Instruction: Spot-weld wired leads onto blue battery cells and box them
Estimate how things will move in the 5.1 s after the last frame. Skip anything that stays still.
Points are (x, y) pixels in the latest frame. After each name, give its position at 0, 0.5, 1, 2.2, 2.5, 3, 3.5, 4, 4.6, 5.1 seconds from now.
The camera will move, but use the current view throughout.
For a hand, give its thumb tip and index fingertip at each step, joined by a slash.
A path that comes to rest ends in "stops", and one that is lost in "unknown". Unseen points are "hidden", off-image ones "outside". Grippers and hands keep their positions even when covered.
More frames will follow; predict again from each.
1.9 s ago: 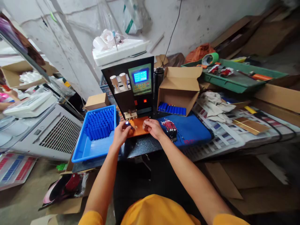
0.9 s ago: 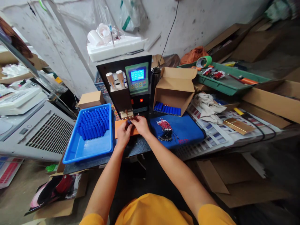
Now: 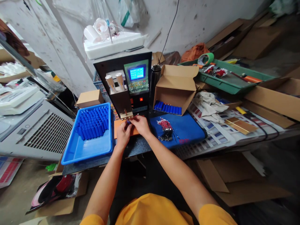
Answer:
left hand: (131, 124)/(131, 121) (131, 124)/(131, 122) (130, 129)/(129, 127) (131, 131)/(132, 132) (133, 131)/(134, 123) (132, 125)/(132, 125) stops
right hand: (128, 117)/(129, 119) (134, 122)/(135, 123) (131, 123)/(136, 127) (132, 129)/(134, 130) (136, 122)/(137, 125) (136, 120)/(139, 124) (134, 118)/(136, 123) (130, 118)/(132, 121) stops

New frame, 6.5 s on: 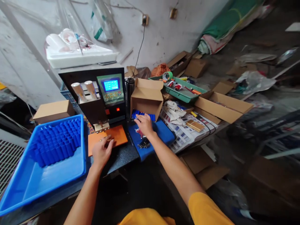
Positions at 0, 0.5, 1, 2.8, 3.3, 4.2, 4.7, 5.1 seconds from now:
thin red and black wire lead: hidden hidden (142, 126) hidden hidden (140, 149) (135, 153) (135, 154)
right hand: (133, 120)/(132, 117) (139, 117)/(137, 116) (142, 125)/(142, 127) unknown

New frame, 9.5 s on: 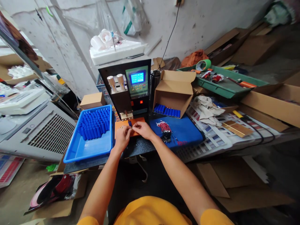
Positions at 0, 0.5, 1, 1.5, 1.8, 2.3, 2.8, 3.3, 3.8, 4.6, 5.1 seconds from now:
blue battery cell: (130, 124) (129, 124) (130, 127) (128, 124) (128, 123) (128, 124) (128, 124) (128, 124) (128, 124) (140, 125) (168, 110)
thin red and black wire lead: (132, 128) (136, 126) (137, 124) (135, 122) (134, 122) hidden hidden hidden hidden hidden hidden
left hand: (131, 129)/(132, 130) (133, 131)/(133, 124) (133, 130)/(132, 124) (131, 125)/(131, 124) (131, 125)/(132, 123) (131, 125)/(131, 122) (131, 125)/(130, 122) (131, 125)/(131, 123) (131, 125)/(130, 123) (134, 130)/(131, 126) (134, 131)/(133, 129)
right hand: (131, 128)/(132, 129) (137, 123)/(137, 126) (137, 121)/(138, 125) (136, 120)/(136, 122) (135, 119)/(135, 122) (133, 120)/(133, 123) (131, 120)/(132, 123) (131, 120)/(132, 123) (131, 121)/(131, 123) (139, 125)/(138, 124) (164, 113)/(163, 110)

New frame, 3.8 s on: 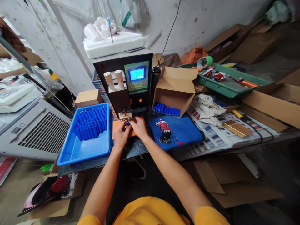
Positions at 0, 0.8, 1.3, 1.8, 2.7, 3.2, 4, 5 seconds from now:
blue battery cell: (127, 124) (139, 125) (168, 109) (169, 109) hidden hidden hidden hidden
thin red and black wire lead: hidden hidden hidden hidden (160, 119) (162, 119) (132, 130) (133, 125)
left hand: (130, 125)/(129, 122) (133, 131)/(130, 126) (133, 131)/(132, 129) (133, 131)/(131, 129) (132, 130)/(131, 128) (133, 131)/(133, 129) (133, 132)/(134, 134) (95, 134)/(95, 131)
right hand: (130, 120)/(130, 123) (138, 125)/(137, 124) (164, 112)/(163, 109) (164, 112)/(162, 108) (159, 117)/(160, 120) (162, 112)/(163, 115) (132, 130)/(134, 130) (132, 122)/(134, 124)

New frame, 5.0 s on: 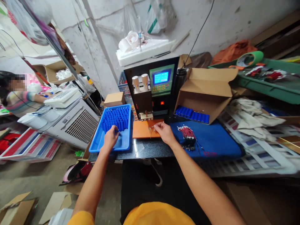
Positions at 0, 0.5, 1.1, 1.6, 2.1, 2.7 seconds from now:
blue battery cell: (116, 131) (145, 126) stops
left hand: (118, 132)/(117, 129) (147, 126)/(145, 123) (150, 127)/(150, 124) stops
right hand: (152, 124)/(154, 127) (156, 123)/(157, 126) (151, 121)/(152, 124) (149, 122)/(149, 123) (148, 122)/(148, 123) (150, 123)/(152, 125)

